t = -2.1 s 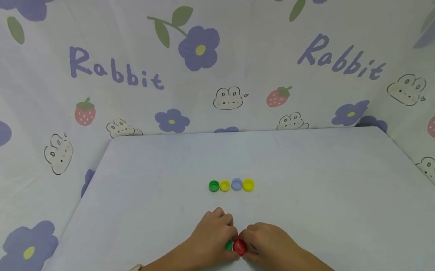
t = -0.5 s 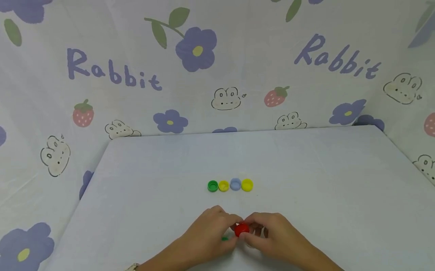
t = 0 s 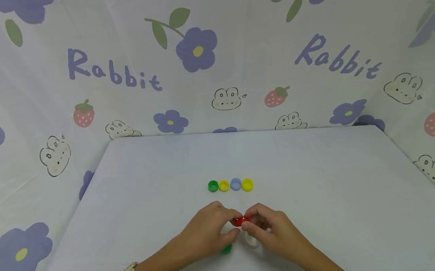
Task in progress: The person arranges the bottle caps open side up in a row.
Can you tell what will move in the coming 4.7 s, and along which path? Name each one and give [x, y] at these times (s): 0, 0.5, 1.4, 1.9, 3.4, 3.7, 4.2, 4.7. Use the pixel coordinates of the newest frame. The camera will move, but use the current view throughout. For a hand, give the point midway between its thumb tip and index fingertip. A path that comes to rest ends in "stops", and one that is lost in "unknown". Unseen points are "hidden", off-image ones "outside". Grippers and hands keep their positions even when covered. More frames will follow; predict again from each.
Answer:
red bottle cap: [241, 221] [244, 220] [248, 213] [253, 211] [260, 186] stops
left hand: [243, 218] [245, 214] [247, 208] [252, 206] [256, 182] stops
right hand: [244, 215] [247, 209] [248, 210] [255, 207] [260, 184] stops

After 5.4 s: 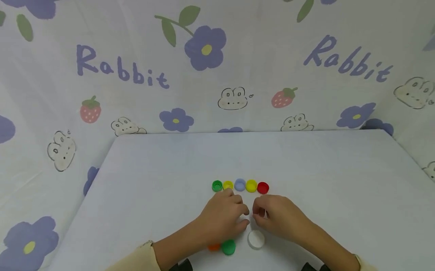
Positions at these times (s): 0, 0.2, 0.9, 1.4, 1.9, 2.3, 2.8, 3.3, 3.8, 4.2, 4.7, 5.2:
white bottle cap: [224, 228] [224, 228] [224, 228] [224, 228] [225, 227] [225, 227] [227, 221] [226, 219] [225, 219] [226, 222] [221, 219] [220, 212]
left hand: [249, 212] [246, 219] [230, 222] [223, 221] [226, 220] [228, 221] [229, 215] [229, 215] [229, 213] [231, 214] [225, 213] [222, 206]
right hand: [256, 210] [251, 218] [233, 222] [229, 221] [230, 220] [229, 221] [231, 216] [230, 213] [230, 209] [230, 209] [228, 213] [225, 206]

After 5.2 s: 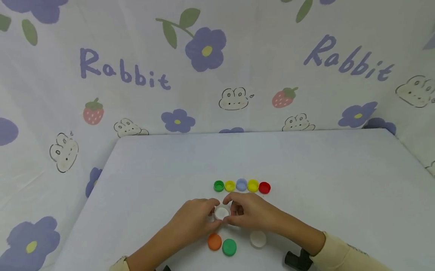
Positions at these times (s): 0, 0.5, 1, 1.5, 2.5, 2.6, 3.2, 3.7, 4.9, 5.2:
white bottle cap: [222, 213] [220, 205] [220, 199] stops
white bottle cap: [258, 239] [258, 239] [258, 239] [258, 239] [258, 239] [258, 239] [258, 239] [258, 239] [251, 236] [250, 233]
left hand: [224, 207] [222, 201] [217, 198] [215, 196] [236, 218] [238, 222] [248, 229] [249, 232] [245, 228] [244, 227]
right hand: [227, 207] [226, 200] [226, 192] [227, 192] [237, 212] [239, 216] [258, 228] [262, 232] [252, 230] [250, 228]

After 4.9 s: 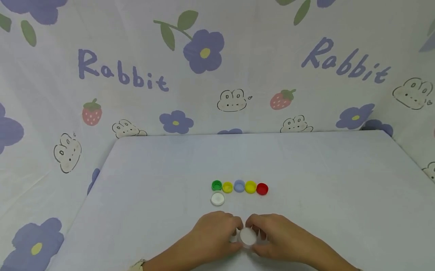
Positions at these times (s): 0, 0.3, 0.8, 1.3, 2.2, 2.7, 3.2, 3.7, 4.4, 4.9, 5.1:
white bottle cap: [248, 237] [247, 235] [246, 228] [245, 224] [241, 227] [240, 219] [236, 210] [235, 200] stops
left hand: [242, 229] [241, 228] [244, 224] [245, 216] [242, 220] [241, 213] [237, 205] [234, 197] [231, 196] [228, 198] [229, 211]
right hand: [249, 231] [247, 229] [246, 222] [249, 216] [245, 220] [243, 214] [240, 205] [239, 196] [238, 194] [241, 198] [240, 208]

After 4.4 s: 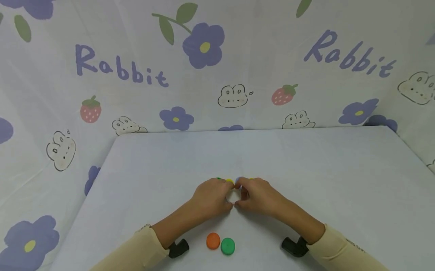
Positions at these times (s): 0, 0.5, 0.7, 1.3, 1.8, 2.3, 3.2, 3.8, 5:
green bottle cap: [228, 246] [228, 246] [228, 246] [228, 246] [228, 247] [227, 245] [229, 241] [229, 239] [234, 223]
left hand: [232, 193] [229, 196] [230, 208] [231, 239] [230, 241] [229, 239] [231, 236] [234, 232] [234, 217]
right hand: [239, 192] [242, 195] [241, 206] [236, 241] [234, 240] [233, 238] [231, 234] [231, 232] [240, 212]

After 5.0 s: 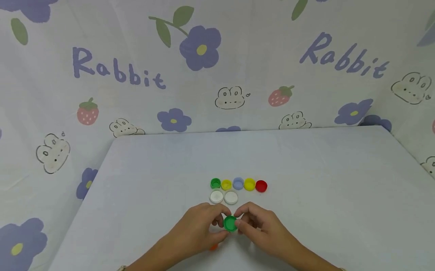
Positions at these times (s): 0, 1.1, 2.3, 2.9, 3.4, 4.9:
green bottle cap: [231, 224] [244, 201] [244, 193] stops
left hand: [232, 218] [242, 196] [243, 189] [241, 193] [229, 219] [219, 238]
right hand: [237, 213] [247, 198] [247, 188] [246, 192] [230, 220] [220, 235]

